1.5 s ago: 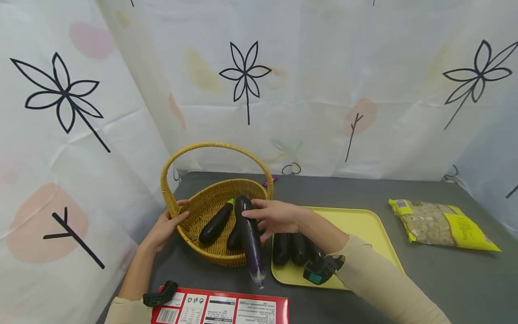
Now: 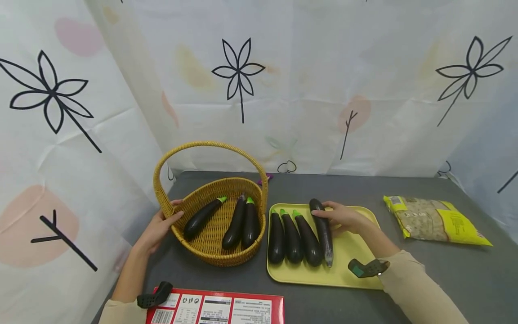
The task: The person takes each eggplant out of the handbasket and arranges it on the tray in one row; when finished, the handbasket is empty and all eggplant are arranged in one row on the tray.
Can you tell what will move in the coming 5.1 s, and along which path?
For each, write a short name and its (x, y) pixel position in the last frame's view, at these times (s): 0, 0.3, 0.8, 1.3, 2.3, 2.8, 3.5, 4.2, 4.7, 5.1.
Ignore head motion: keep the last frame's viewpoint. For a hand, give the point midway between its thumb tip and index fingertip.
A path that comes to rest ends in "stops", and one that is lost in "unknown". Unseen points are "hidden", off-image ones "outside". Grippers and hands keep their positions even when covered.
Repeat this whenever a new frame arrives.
right hand: (316, 211) (315, 213) (314, 216) (320, 218) (325, 204) (286, 202) (231, 201) (213, 200) (209, 204) (207, 201)

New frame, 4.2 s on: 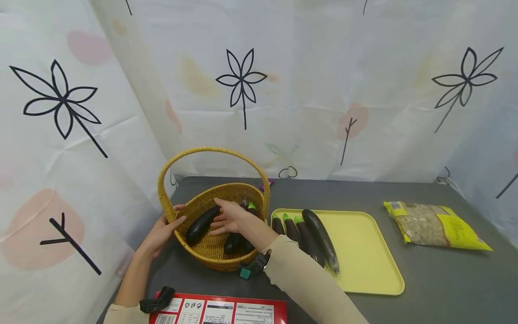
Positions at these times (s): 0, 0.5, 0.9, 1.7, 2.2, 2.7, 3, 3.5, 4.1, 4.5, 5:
plump dark eggplant with green stem: (203, 224) (201, 222) (200, 219) (197, 214) (203, 204) (215, 203) (220, 209) (243, 224) (289, 240) (322, 231) (345, 234)
right hand: (215, 205) (212, 208) (209, 206) (198, 204) (207, 194) (221, 191) (225, 195) (245, 207) (286, 223) (319, 216) (340, 222)

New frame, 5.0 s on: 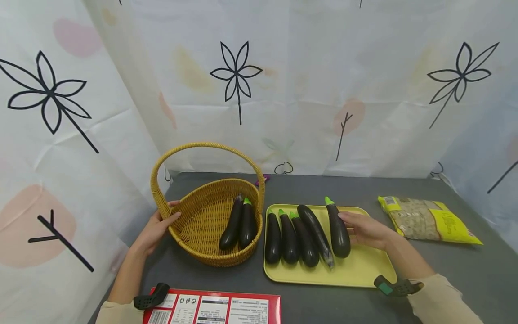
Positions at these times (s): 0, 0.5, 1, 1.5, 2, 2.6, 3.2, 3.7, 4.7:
plump dark eggplant with green stem: (338, 229) (333, 235) (337, 237) stops
right hand: (335, 218) (329, 224) (330, 223) (332, 224) (338, 220) (328, 209) (277, 205) (239, 205) (230, 201)

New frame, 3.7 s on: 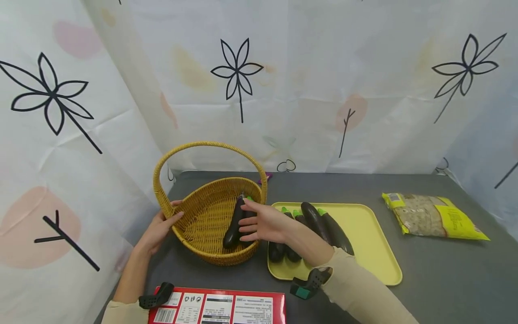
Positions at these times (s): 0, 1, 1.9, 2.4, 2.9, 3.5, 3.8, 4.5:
slender purple eggplant with grayish stem: (235, 223) (226, 222) (205, 220) (204, 219) (203, 219) (205, 216) (204, 215) (212, 205)
right hand: (241, 204) (233, 199) (214, 206) (206, 209) (201, 213) (202, 210) (205, 204) (216, 188)

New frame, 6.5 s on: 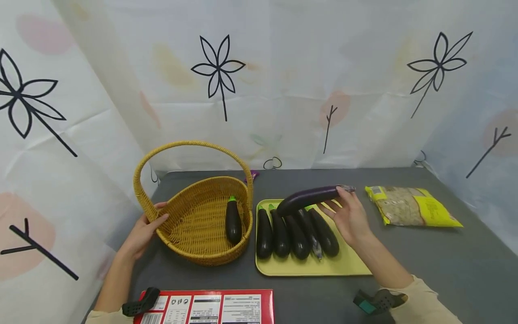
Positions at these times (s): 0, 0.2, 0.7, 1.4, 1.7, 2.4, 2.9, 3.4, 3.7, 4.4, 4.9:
slender purple eggplant with grayish stem: hidden (328, 196) (351, 200) (346, 207) (349, 213) (342, 223) stops
right hand: (337, 189) (354, 192) (369, 197) (359, 213) (360, 219) (344, 235) (342, 224) (338, 217) (335, 216) (331, 214) (330, 215)

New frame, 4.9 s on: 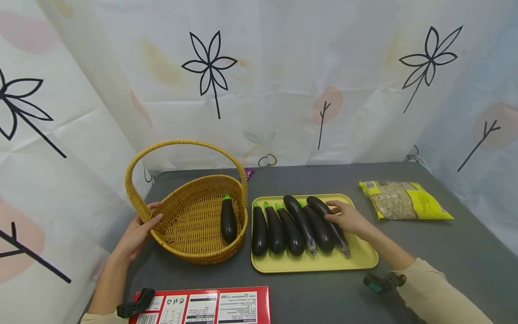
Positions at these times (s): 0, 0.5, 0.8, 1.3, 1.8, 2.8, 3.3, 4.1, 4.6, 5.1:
short dark eggplant with green stem: (228, 220) (228, 220) (228, 220) (228, 220) (228, 220) (228, 220) (228, 220) (228, 220) (228, 222) (213, 228)
right hand: (325, 211) (328, 208) (327, 209) (330, 207) (340, 196) (293, 200) (246, 205) (221, 187) (222, 185) (217, 195)

